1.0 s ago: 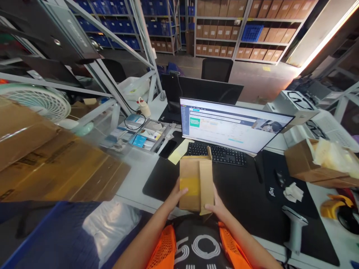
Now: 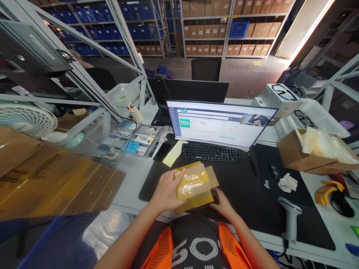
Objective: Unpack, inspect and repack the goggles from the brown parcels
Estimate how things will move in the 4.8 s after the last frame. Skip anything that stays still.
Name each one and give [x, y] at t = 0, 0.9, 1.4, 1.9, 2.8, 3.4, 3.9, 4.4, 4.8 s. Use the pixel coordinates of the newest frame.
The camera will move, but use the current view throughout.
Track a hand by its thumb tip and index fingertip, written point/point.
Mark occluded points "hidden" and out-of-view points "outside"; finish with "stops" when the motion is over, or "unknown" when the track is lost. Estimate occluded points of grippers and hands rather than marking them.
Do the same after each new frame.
small brown cardboard box: [194, 185] [168, 192] [169, 192] [173, 192] [124, 186] [112, 194] stops
purple and white packet: hidden hidden hidden hidden [204, 186] [188, 186] [190, 197] [187, 203] [182, 185]
left hand: [185, 200]/[185, 169] [147, 193]/[154, 188] [152, 196]/[159, 193] [156, 195]/[161, 188] [121, 192]/[133, 187] [169, 205]/[172, 208] [186, 210]/[189, 196] [177, 215]/[184, 200] [165, 208]/[170, 191]
right hand: [212, 205]/[211, 187] [164, 205]/[162, 194] unknown

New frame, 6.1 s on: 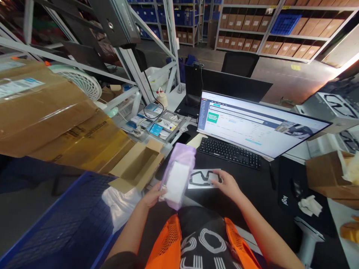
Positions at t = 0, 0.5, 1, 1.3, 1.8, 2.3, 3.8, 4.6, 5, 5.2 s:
purple and white packet: [178, 176] [179, 167] [184, 163] stops
silver box sleeve with goggles picture: [203, 179] [208, 177] [215, 182] [223, 186] [213, 189] [222, 189] [221, 196] [200, 182] [199, 183] [202, 177]
silver inner box tray: hidden hidden hidden hidden [227, 195] [235, 196] [250, 207] [246, 203] [246, 194] [244, 193]
left hand: [169, 191]/[172, 184] [175, 177]/[171, 170] [212, 202]/[210, 175] [209, 200]/[206, 171] [211, 201]/[216, 179] [210, 198]/[218, 179] [200, 199]/[215, 184] [186, 195]/[186, 172] [189, 194]/[183, 176] [191, 188]/[184, 170]
right hand: [211, 183]/[211, 172] [221, 189]/[217, 167] [223, 210]/[231, 185] [230, 198]/[230, 185] [226, 193]/[228, 200] [235, 195]/[238, 202] [270, 213]/[271, 220] [267, 223]/[262, 196] [259, 209]/[259, 184] [257, 209]/[258, 185]

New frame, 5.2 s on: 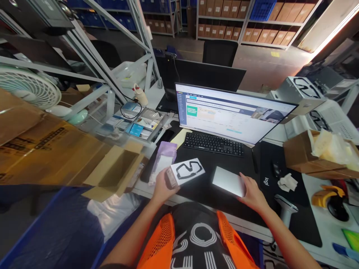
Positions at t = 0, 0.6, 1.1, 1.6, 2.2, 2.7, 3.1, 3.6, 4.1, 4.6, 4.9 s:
silver box sleeve with goggles picture: [186, 173] [180, 166] [177, 166] [179, 165] [180, 164] [178, 161] stops
silver inner box tray: [229, 182] [230, 192] [226, 192] [221, 200] [201, 193] [200, 190] [201, 190] [202, 192] [214, 179] [229, 178] [229, 178]
black goggles pouch: hidden hidden [229, 177] [229, 177] [229, 177] [229, 177] [229, 177] [226, 182] [254, 184] [236, 192] [220, 184]
left hand: [176, 185]/[168, 168] [181, 173]/[173, 157] [184, 175]/[168, 159] [175, 175]/[171, 163] [180, 175]/[172, 157] [183, 174]/[168, 162] [186, 200]/[186, 196] [187, 194]/[189, 198] [199, 184]/[200, 188] [227, 192]/[224, 181] [210, 172]/[209, 172]
right hand: [241, 194]/[241, 173] [239, 208]/[239, 194] [228, 210]/[223, 204] [228, 202]/[230, 189] [202, 200]/[201, 203] [210, 196]/[205, 191] [205, 198]/[200, 199] [232, 192]/[231, 176] [266, 189]/[248, 183] [235, 210]/[231, 192] [232, 190]/[217, 196]

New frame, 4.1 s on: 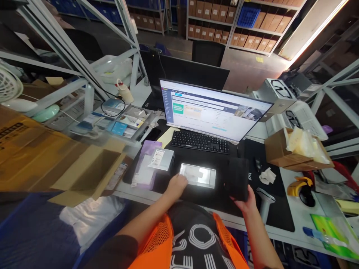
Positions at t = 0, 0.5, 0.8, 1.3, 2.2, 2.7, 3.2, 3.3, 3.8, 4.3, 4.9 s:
silver inner box tray: [197, 176] [205, 171] stops
black goggles pouch: [236, 179] [218, 188] [203, 180] [203, 180] [212, 189] [194, 190] [189, 201] [191, 204] [195, 203] [193, 199] [208, 204]
translucent plastic sleeve bag: hidden hidden hidden hidden hidden [194, 184] [189, 191] [192, 192] [212, 183] [202, 191] [217, 192]
left hand: [185, 182]/[186, 187] [211, 188]/[209, 178] [195, 169]/[195, 170] [201, 172]/[190, 164] [207, 201]/[203, 176] [193, 197]/[193, 184] [189, 203]/[186, 194] [190, 203]/[186, 193] [195, 205]/[191, 201] [195, 202]/[186, 192] [204, 206]/[202, 183]
right hand: [248, 183]/[232, 179] [219, 205]/[216, 189] [215, 186]/[202, 193] [215, 189]/[216, 201] [214, 165]/[213, 174] [205, 196]/[198, 191] [196, 201]/[195, 203] [199, 200]/[200, 201] [219, 180]/[215, 180] [211, 189]/[210, 187] [226, 188]/[228, 194]

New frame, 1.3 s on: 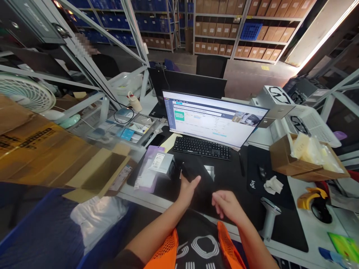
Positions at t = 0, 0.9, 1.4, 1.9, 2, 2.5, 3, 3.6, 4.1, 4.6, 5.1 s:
black goggles pouch: [199, 183] [207, 193] [190, 193] [186, 205] [187, 208] [193, 208] [192, 205] [205, 209] [205, 209] hidden hidden
translucent plastic sleeve bag: hidden hidden [192, 188] [187, 195] [189, 196] [210, 188] [200, 196] [214, 198] [200, 195] [203, 199] [201, 202]
left hand: [198, 176]/[189, 168] [203, 206]/[201, 180] [189, 200]/[191, 188] [186, 208]/[184, 199] [187, 207]/[184, 198] [194, 211]/[190, 207] [194, 208]/[187, 198] [202, 212]/[199, 187] [195, 203]/[191, 192] [203, 213]/[199, 189] [192, 204]/[201, 195]
right hand: [211, 193]/[213, 206] [210, 169]/[210, 178] [202, 201]/[196, 196] [194, 206]/[192, 209] [196, 205]/[197, 206] [216, 185]/[213, 185] [208, 194]/[209, 193] [224, 194]/[227, 200] [216, 201]/[216, 190] [216, 198]/[210, 195] [210, 203]/[201, 198]

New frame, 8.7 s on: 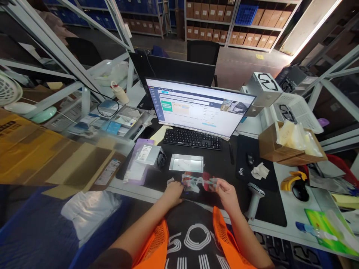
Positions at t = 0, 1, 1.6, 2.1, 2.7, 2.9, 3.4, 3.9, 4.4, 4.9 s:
translucent plastic sleeve bag: [178, 185] [196, 187] [196, 187] [196, 187] [196, 187] hidden hidden hidden hidden hidden
goggles with red lens: [199, 182] [203, 172] [206, 179] [206, 183] [202, 176] [200, 177] [193, 175] [187, 172] [191, 176] [188, 174]
white wiping cloth: [260, 171] [260, 171] [260, 171] [260, 171] [262, 168] [258, 167] [238, 174] [185, 191] [197, 178] [193, 171]
left hand: [182, 200]/[185, 190] [187, 180]/[189, 184] [197, 183]/[201, 167] [200, 184]/[202, 179] [193, 180]/[195, 178] [190, 183]/[194, 178] [184, 183]/[189, 173] [177, 181]/[182, 164] [182, 184]/[191, 172] [178, 179]/[185, 165]
right hand: [213, 184]/[210, 182] [219, 177]/[213, 178] [220, 178]/[214, 177] [222, 179]/[219, 174] [251, 172]/[252, 171] [257, 167]/[258, 169] [251, 174]/[249, 177] [191, 193]/[187, 202] [198, 177]/[211, 186] [193, 170]/[208, 179]

